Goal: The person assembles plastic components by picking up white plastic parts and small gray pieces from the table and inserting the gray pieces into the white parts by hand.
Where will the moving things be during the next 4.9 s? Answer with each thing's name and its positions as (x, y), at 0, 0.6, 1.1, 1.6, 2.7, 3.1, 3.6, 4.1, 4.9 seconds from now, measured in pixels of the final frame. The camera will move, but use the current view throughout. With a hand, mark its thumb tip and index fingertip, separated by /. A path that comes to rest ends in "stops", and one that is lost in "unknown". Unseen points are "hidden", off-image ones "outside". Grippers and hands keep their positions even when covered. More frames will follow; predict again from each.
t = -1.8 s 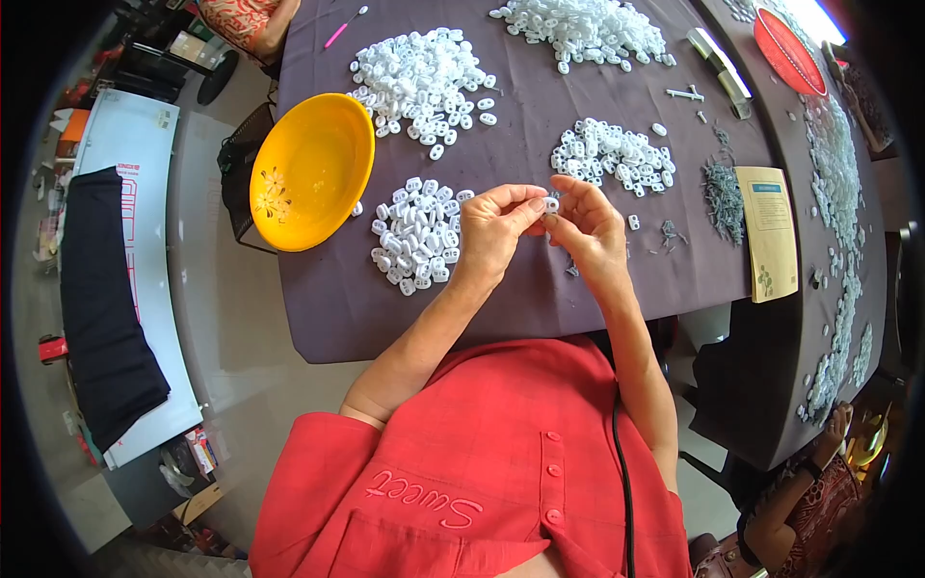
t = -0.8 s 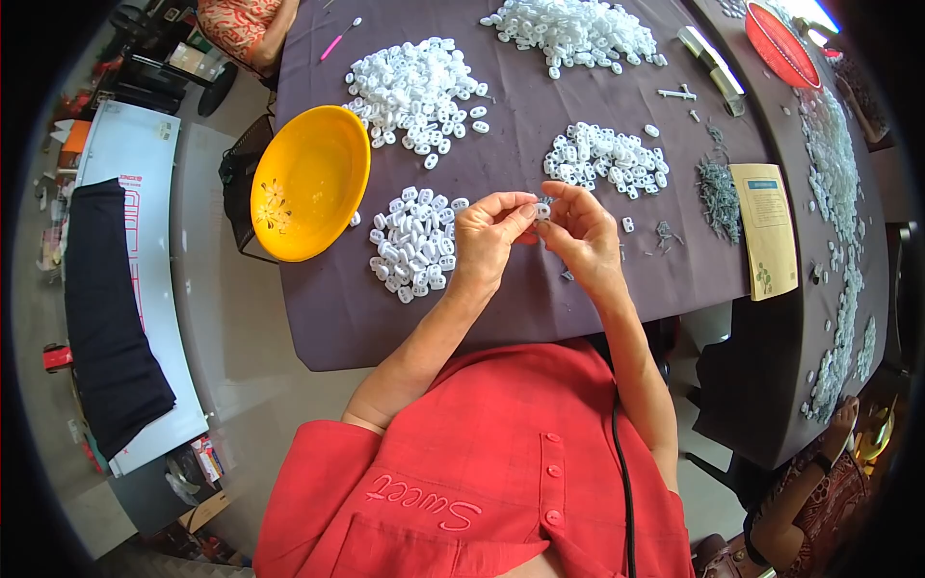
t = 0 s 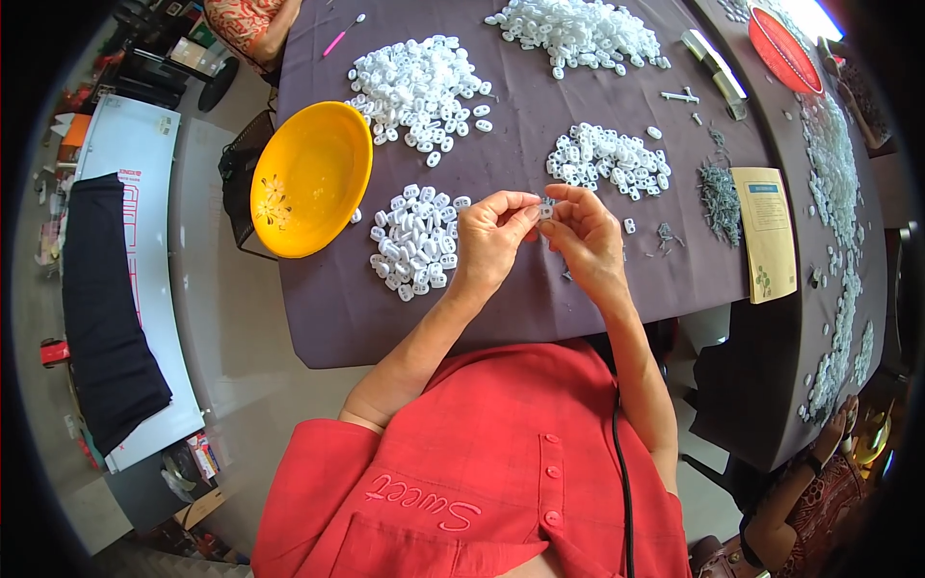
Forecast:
white oval plastic assembly: (546, 211) (545, 210) (543, 215) (545, 219) (537, 228) (532, 229) (530, 229) (526, 234) (530, 236)
left hand: (536, 207)/(539, 202) (536, 200)/(540, 192) (533, 203)/(530, 195) (534, 210)/(533, 205) (523, 219)/(521, 213) (518, 224)/(515, 221) (517, 223)/(516, 218) (514, 227)/(514, 224) (515, 229)/(516, 227)
right hand: (545, 223)/(548, 193) (540, 224)/(540, 191) (534, 231)/(534, 202) (533, 231)/(536, 204) (539, 231)/(533, 212) (534, 235)/(530, 216) (526, 241)/(526, 214) (525, 248)/(523, 221) (529, 249)/(527, 227)

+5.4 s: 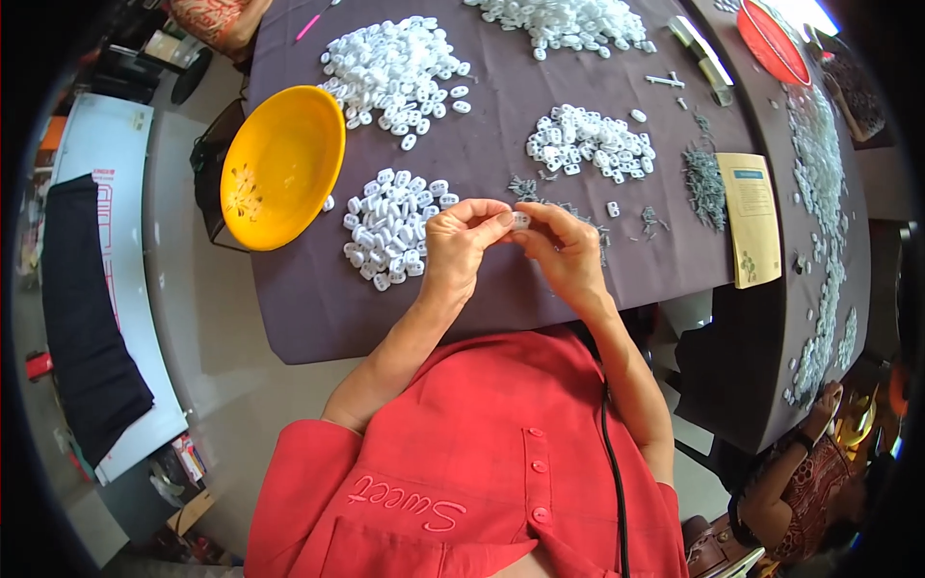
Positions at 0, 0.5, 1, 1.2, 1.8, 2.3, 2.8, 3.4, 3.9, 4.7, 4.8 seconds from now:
white oval plastic assembly: (520, 220) (512, 228) (482, 245) (482, 237) (477, 230) (469, 230) stops
white slotted plastic base: (613, 210) (613, 210) (613, 210) (613, 210) (613, 210) (613, 210) (607, 222) (598, 239) (559, 216) (557, 224) (556, 226)
small gray plastic pin: hidden hidden hidden hidden hidden hidden hidden (604, 236) (564, 215) (561, 222) (560, 223)
left hand: (504, 213)/(505, 209) (495, 222)/(496, 218) (476, 238)/(478, 232) (474, 231)/(475, 225) (470, 225)/(472, 222) (563, 221)/(562, 217) (611, 211)/(610, 209) (597, 227)/(593, 224) (553, 216)/(561, 218) (549, 220)/(559, 223) (551, 221)/(560, 226)
right hand: (523, 233)/(520, 208) (514, 238)/(510, 214) (609, 256)/(607, 244) (635, 244)/(635, 235) (640, 242)/(642, 240) (653, 247)/(654, 241) (655, 252)/(655, 247) (609, 232)/(606, 229) (571, 218)/(567, 214) (565, 228)/(565, 215) (564, 229)/(563, 217)

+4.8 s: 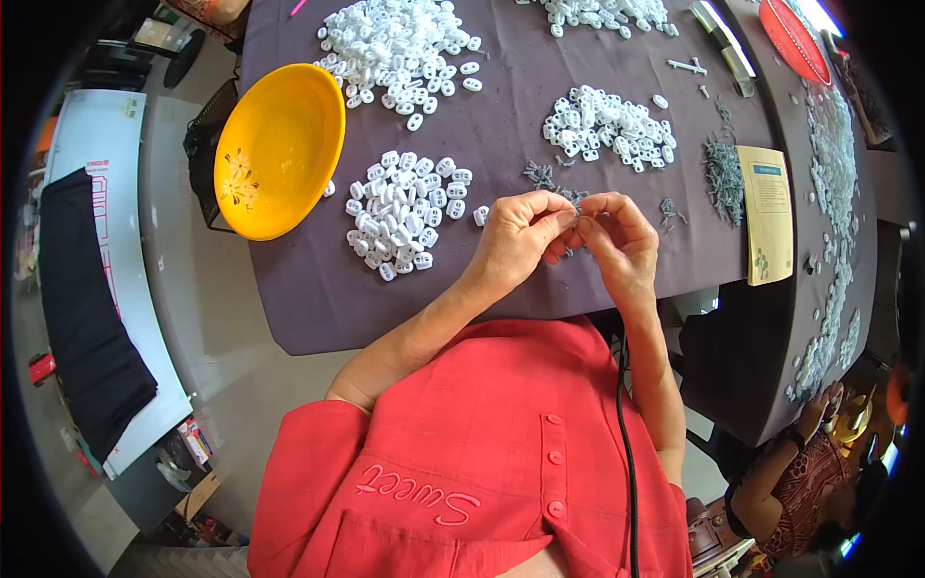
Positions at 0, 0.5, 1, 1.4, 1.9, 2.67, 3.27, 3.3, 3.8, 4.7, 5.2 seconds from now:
white slotted plastic base: (575, 215) (574, 217) (573, 219) (569, 223) (547, 208) (541, 199) (551, 187) (556, 187) (572, 189) (568, 202) (574, 202)
small gray plastic pin: (580, 212) (577, 215) (576, 219) (572, 222) (550, 207) (545, 198) (554, 186) (559, 186) (575, 187) (572, 198) (577, 199)
white oval plastic cover: hidden hidden hidden hidden hidden (591, 113) (580, 177) (580, 178) (584, 194) (596, 197) (588, 193)
right hand: (583, 219)/(583, 206) (583, 224)/(582, 209) (581, 226)/(579, 213) (579, 224)/(579, 208) (607, 171)/(608, 162) (595, 125)/(593, 108) (588, 173)/(587, 159) (588, 178)/(585, 161) (588, 197)/(584, 177) (599, 195)/(588, 178) (595, 194)/(589, 178)

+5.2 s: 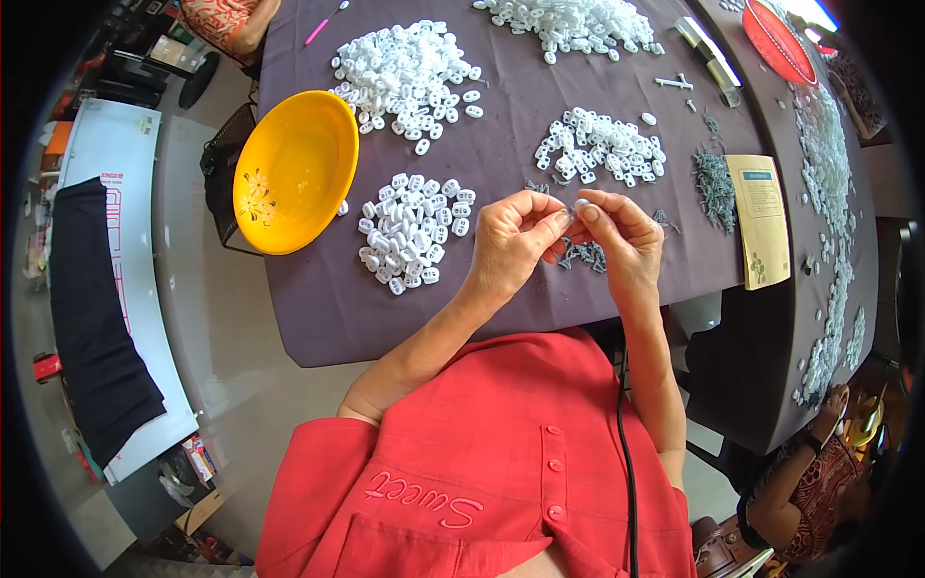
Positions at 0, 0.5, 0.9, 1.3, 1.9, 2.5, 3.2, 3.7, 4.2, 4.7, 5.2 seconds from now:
white slotted plastic base: (568, 215) (566, 207) (577, 204) (586, 210) (575, 217) (565, 225) (548, 240) (539, 239) (541, 260) (543, 259) (536, 251)
white oval plastic cover: (581, 207) (569, 204) (580, 203) (589, 210) (577, 217) (567, 225) (549, 240) (541, 239) (542, 260) (544, 259) (537, 251)
left hand: (566, 211)/(568, 212) (560, 205)/(566, 209) (564, 196)/(570, 202) (579, 197)/(586, 205) (566, 200)/(575, 214) (556, 212)/(563, 224) (541, 227)/(548, 239) (531, 229)/(541, 238) (533, 251)/(545, 258) (531, 248)/(542, 256) (521, 243)/(535, 247)
right hand: (587, 207)/(581, 193) (575, 215)/(573, 192) (577, 217)/(576, 187) (584, 222)/(582, 188) (570, 224)/(572, 196) (565, 226)/(563, 209) (549, 240)/(545, 225) (540, 246)/(537, 224) (544, 264)/(537, 244) (543, 260)/(538, 245) (542, 261)/(535, 235)

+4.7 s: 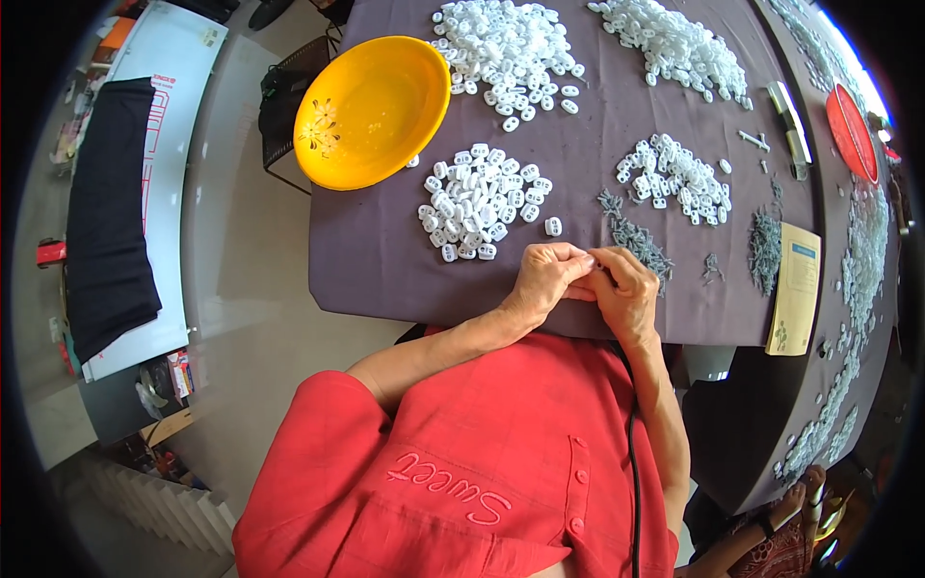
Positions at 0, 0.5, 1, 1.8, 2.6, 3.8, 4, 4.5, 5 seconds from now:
white slotted plastic base: (597, 266) (593, 256) (557, 241) hidden hidden hidden hidden hidden hidden
white oval plastic cover: (598, 266) (594, 257) (559, 242) hidden hidden hidden hidden hidden hidden
small gray plastic pin: hidden hidden hidden hidden hidden (657, 233) (660, 233) (668, 237) (691, 223)
left hand: (589, 252)/(597, 263) (581, 245)/(593, 252) (552, 233)/(556, 241) (537, 219)/(539, 209) (555, 230)/(555, 221) (654, 227)/(647, 235) (656, 225)/(652, 239) (667, 229)/(659, 240) (661, 230)/(657, 229)
right hand: (597, 267)/(597, 251) (596, 267)/(597, 241) (596, 257)/(597, 237) (716, 273)/(717, 265) (634, 208)/(636, 205) (661, 241)/(665, 233) (666, 238)/(672, 229) (675, 243)/(685, 230) (696, 234)/(699, 224)

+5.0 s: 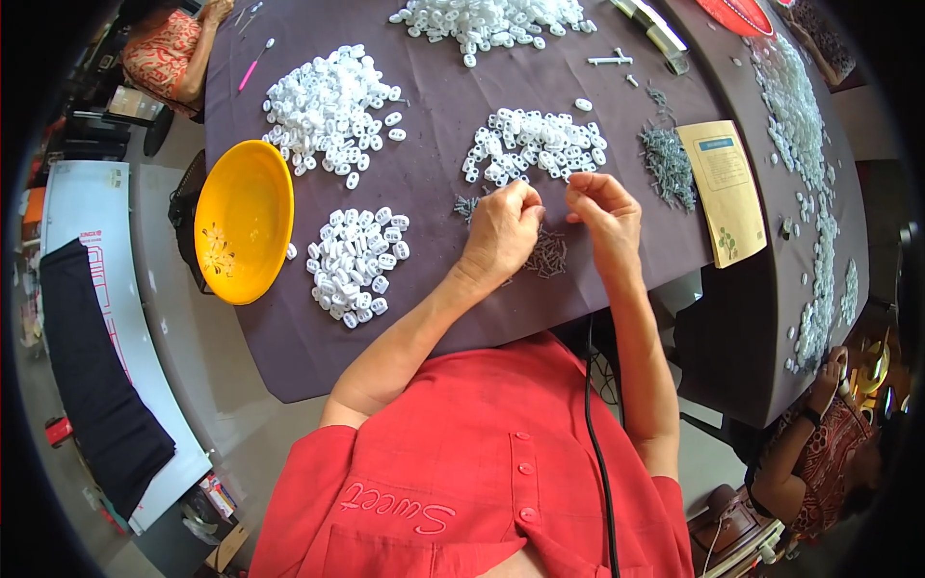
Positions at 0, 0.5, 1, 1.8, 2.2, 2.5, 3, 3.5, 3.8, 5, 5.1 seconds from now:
small gray plastic pin: (567, 184) (565, 235) (525, 213) (550, 207) (545, 214) (543, 221) (556, 209) (554, 207) (535, 202) (515, 236) (517, 236)
white slotted plastic base: hidden hidden hidden hidden hidden hidden hidden (474, 163) (491, 177) (511, 242) (513, 241)
left hand: (539, 205)/(535, 206) (535, 200)/(528, 201) (514, 211)/(511, 212) (539, 216)/(540, 210) (536, 221)/(537, 216) (535, 218)/(532, 217) (476, 170)/(473, 163) (472, 166)/(468, 158) (487, 182)/(485, 175) (507, 232)/(512, 227) (507, 233)/(512, 230)
right hand: (576, 193)/(575, 181) (575, 238)/(574, 232) (547, 213)/(539, 207) (556, 208)/(554, 199) (549, 213)/(548, 212) (552, 218)/(552, 213) (564, 211)/(560, 205) (561, 208)/(558, 206) (542, 209)/(539, 204) (523, 240)/(522, 237) (523, 241)/(522, 234)

